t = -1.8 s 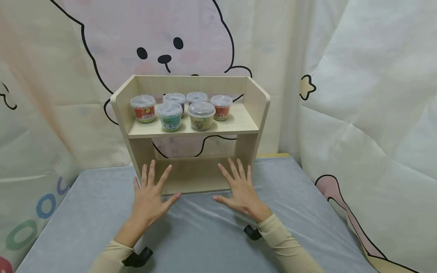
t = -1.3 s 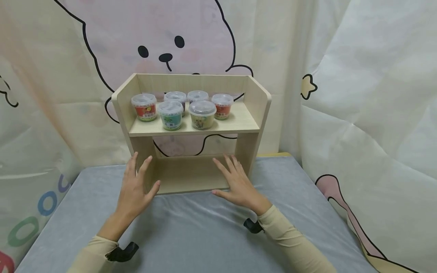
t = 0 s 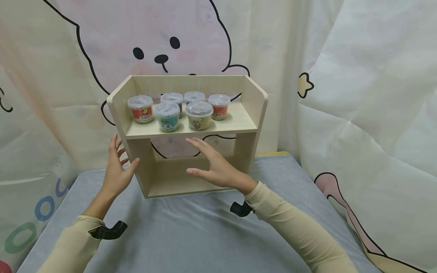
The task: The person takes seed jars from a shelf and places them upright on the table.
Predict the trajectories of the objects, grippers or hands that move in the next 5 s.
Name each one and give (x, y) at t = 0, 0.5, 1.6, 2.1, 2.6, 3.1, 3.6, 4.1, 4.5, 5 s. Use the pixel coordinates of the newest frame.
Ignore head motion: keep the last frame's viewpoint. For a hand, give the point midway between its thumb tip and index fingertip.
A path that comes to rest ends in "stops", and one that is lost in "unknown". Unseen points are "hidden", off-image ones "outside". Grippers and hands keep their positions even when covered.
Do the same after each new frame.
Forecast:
seed jar with teal label: (167, 117) (167, 117) (166, 116) (162, 118) (161, 118) (154, 124) (154, 137) (156, 155) (160, 166) (159, 180)
right hand: (189, 155) (184, 137) (171, 110) (167, 109) (165, 109) (159, 116) (160, 130) (162, 150) (164, 163) (163, 177)

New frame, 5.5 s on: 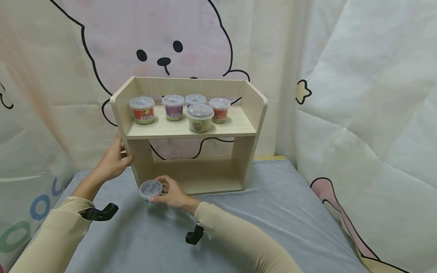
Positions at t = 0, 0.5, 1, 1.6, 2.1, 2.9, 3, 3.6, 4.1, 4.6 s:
seed jar with teal label: (151, 192) (148, 198) stops
right hand: (154, 191) (150, 197) (149, 201) (158, 193) (166, 187) (189, 171) (193, 167) (212, 139) (216, 115) (211, 111)

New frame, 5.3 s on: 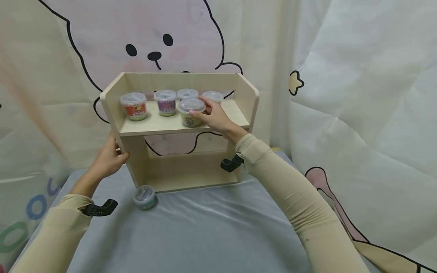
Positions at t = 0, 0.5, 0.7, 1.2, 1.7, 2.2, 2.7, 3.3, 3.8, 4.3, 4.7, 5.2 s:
seed jar with pale yellow label: (192, 112) (188, 120) (185, 127) (177, 151) (172, 170) (172, 180) (169, 187) (169, 193) stops
right hand: (197, 103) (193, 112) (191, 120) (183, 145) (176, 166) (176, 176) (172, 183) (171, 190) (169, 192) (172, 189) (181, 182) (198, 160)

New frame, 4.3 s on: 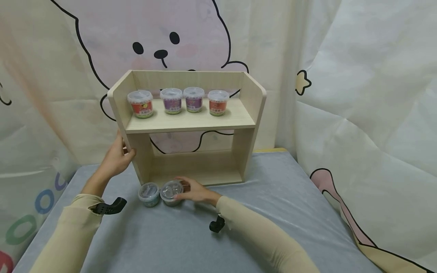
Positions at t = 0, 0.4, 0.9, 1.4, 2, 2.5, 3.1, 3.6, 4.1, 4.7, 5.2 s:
seed jar with red label: (218, 102) (218, 102) (218, 102) (218, 102) (218, 102) (219, 103) (218, 103) (219, 104) (219, 107) (210, 122) (200, 149)
right hand: (177, 188) (186, 181) (203, 159) (227, 111) (230, 98) (225, 94) (222, 95) (222, 95) (224, 99) (214, 114) (204, 148)

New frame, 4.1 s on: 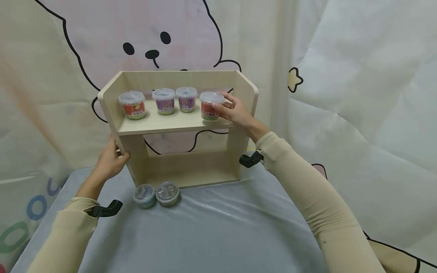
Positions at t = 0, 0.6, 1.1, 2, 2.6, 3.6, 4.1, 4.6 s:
seed jar with red label: (212, 106) (203, 122) (194, 149) (194, 175) (193, 181) (191, 188) (190, 190) (190, 192)
right hand: (216, 98) (207, 113) (198, 147) (197, 175) (197, 180) (195, 186) (192, 188) (195, 183)

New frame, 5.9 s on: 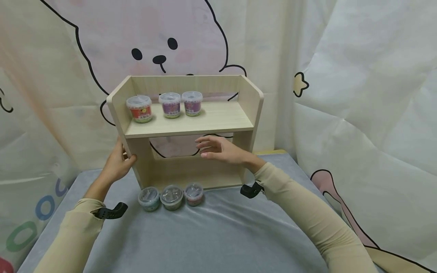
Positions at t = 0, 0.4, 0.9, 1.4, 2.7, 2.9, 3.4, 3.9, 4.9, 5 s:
seed jar with purple label: (192, 104) (192, 104) (192, 104) (192, 104) (198, 107) (203, 111) (213, 133) (220, 152) (218, 170) (218, 173)
right hand: (202, 148) (203, 118) (203, 98) (199, 95) (204, 96) (210, 100) (218, 124) (224, 146) (224, 166) (223, 169)

